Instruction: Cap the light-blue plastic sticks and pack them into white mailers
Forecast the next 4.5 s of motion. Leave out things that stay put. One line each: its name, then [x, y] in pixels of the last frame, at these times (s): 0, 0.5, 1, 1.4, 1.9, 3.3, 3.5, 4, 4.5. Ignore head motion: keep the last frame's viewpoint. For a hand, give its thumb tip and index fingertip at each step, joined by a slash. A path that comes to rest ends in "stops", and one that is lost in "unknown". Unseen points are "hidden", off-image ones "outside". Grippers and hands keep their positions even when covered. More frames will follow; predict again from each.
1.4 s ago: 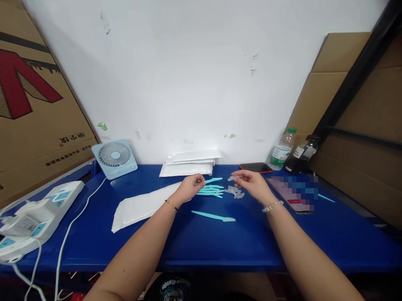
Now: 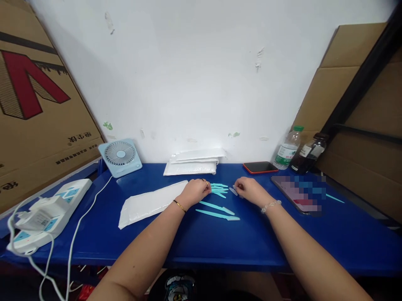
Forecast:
light-blue plastic stick: hidden [219, 184] [219, 185] [219, 184] [219, 183] [220, 203] stops
light-blue plastic stick: hidden hidden hidden hidden hidden [219, 184] [219, 185] [217, 195] [217, 195]
small clear plastic cap: hidden [229, 183] [228, 182] [232, 180] [229, 181] [233, 206] stops
small clear plastic cap: hidden hidden hidden hidden hidden [228, 185] [226, 186] [227, 195] [227, 195]
right hand: [237, 188]/[236, 190] [232, 182]/[230, 183] [231, 182]/[229, 183] [235, 180]/[233, 180] [233, 181]/[231, 181] [232, 185]/[228, 185] [229, 187]/[225, 186] [247, 184]/[243, 183] [240, 189]/[240, 189]

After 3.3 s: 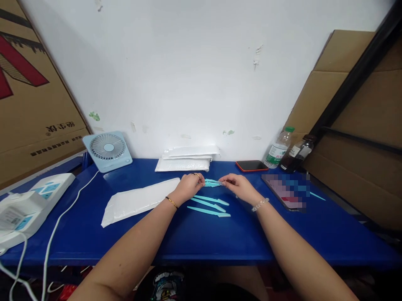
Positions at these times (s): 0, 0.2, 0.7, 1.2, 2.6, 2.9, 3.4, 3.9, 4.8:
light-blue plastic stick: [211, 181] [211, 183] [209, 192] [209, 192] [209, 192] [209, 192] [209, 192] hidden hidden
light-blue plastic stick: hidden hidden hidden [209, 181] [212, 196] [214, 197] [214, 197] [214, 197] hidden
light-blue plastic stick: hidden hidden hidden hidden hidden [206, 184] [209, 182] [214, 192] [212, 194]
small clear plastic cap: [220, 182] [218, 183] [219, 193] [219, 193] hidden hidden hidden hidden hidden
small clear plastic cap: hidden hidden hidden hidden hidden [228, 185] [223, 181] [222, 193] hidden
right hand: [224, 183]/[220, 182] [222, 185]/[218, 184] [239, 182]/[235, 181] [232, 187]/[231, 187] [228, 180]/[227, 179] [230, 186]/[232, 187] [226, 183]/[224, 183] [224, 192]/[220, 192] [223, 181]/[221, 179]

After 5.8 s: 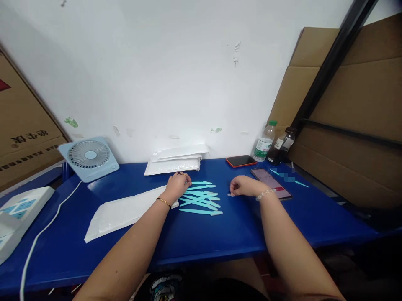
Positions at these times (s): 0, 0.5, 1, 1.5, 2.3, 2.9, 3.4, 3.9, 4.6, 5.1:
white padded mailer: [126, 212] [126, 212] [126, 212] [126, 212] [126, 212] [132, 216] [154, 192] [180, 211] [198, 228] [198, 214]
bunch of light-blue plastic sticks: hidden hidden hidden [208, 205] [209, 209] [246, 211] [243, 220] [211, 271] [279, 279] [203, 213]
small clear plastic cap: [231, 194] [218, 179] [213, 184] hidden hidden hidden hidden hidden hidden hidden
left hand: [190, 183]/[190, 184] [193, 181]/[192, 183] [198, 188]/[196, 184] [202, 209]/[203, 204] [219, 212]/[218, 212] [158, 235]/[158, 190] [138, 173]/[161, 170] [172, 201]/[191, 200] [192, 212]/[199, 211] [192, 197]/[199, 185]
right hand: [233, 196]/[234, 196] [221, 180]/[221, 181] [214, 184]/[213, 185] [215, 210]/[210, 206] [207, 218]/[200, 182] [233, 208]/[228, 205] [217, 233]/[215, 212] [208, 261]/[199, 248] [242, 277]/[211, 259] [205, 257]/[188, 203]

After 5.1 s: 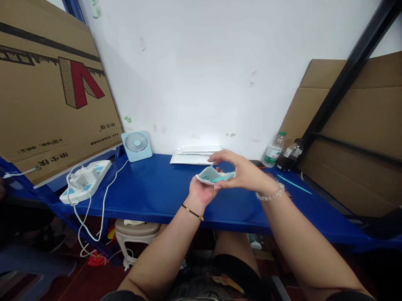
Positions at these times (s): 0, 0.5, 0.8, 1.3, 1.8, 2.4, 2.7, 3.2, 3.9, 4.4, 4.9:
white padded mailer: [212, 176] [211, 178] [208, 180] [214, 173] [236, 161] stops
white padded mailer: [199, 150] [199, 150] [199, 150] [199, 150] [199, 150] [196, 147] [189, 176] [207, 165] [189, 155] [165, 179] [165, 179]
left hand: [208, 172]/[213, 165] [207, 172]/[215, 165] [204, 178]/[213, 173] [200, 174]/[211, 175] [195, 182]/[199, 180] [195, 176]/[197, 174] [181, 166]/[174, 164] [209, 150]/[195, 141] [198, 165]/[194, 146] [213, 182]/[209, 179] [208, 175]/[206, 176]
right hand: [215, 187]/[209, 163] [219, 188]/[217, 183] [222, 183]/[218, 182] [237, 175]/[231, 171] [248, 157]/[251, 158] [217, 148]/[214, 146] [216, 184]/[209, 178] [220, 195]/[216, 170] [216, 189]/[212, 182] [227, 181]/[226, 179] [231, 176]/[232, 176]

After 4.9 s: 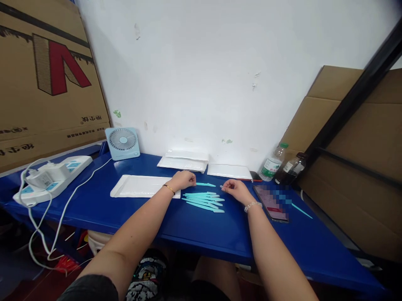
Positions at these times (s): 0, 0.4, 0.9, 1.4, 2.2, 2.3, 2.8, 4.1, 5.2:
left hand: [196, 185]/[194, 185] [203, 195]/[200, 194] [202, 187]/[199, 186] [201, 195]/[201, 190] [205, 199]/[202, 196] [205, 196]/[201, 195] [202, 196]/[199, 192] [200, 202]/[199, 199] [204, 196]/[202, 196]
right hand: [221, 189]/[223, 189] [212, 194]/[214, 195] [214, 189]/[214, 190] [215, 195]/[217, 194] [219, 204]/[222, 202] [219, 200]/[223, 199] [218, 195]/[219, 193] [224, 190]/[225, 192] [220, 191]/[220, 194]

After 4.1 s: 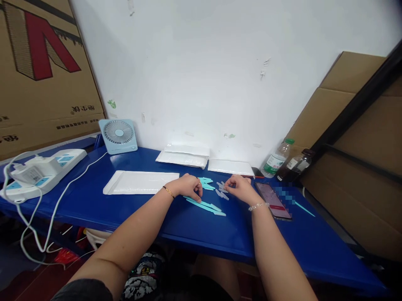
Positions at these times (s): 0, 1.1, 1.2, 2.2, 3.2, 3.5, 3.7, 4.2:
light-blue plastic stick: hidden hidden hidden [209, 176] [202, 202] stops
small clear plastic cap: hidden hidden hidden [223, 173] [215, 199] stops
left hand: [201, 200]/[199, 196] [204, 193]/[202, 193] [203, 188]/[202, 188] [199, 178]/[198, 179] [195, 187]/[194, 187] [195, 183]/[193, 183] [196, 179]/[194, 180] [199, 176]/[196, 177]
right hand: [225, 187]/[227, 188] [222, 188]/[222, 191] [220, 189]/[219, 191] [229, 175]/[230, 174] [219, 191]/[222, 192] [220, 195]/[222, 195] [225, 182]/[225, 180] [227, 174]/[229, 175]

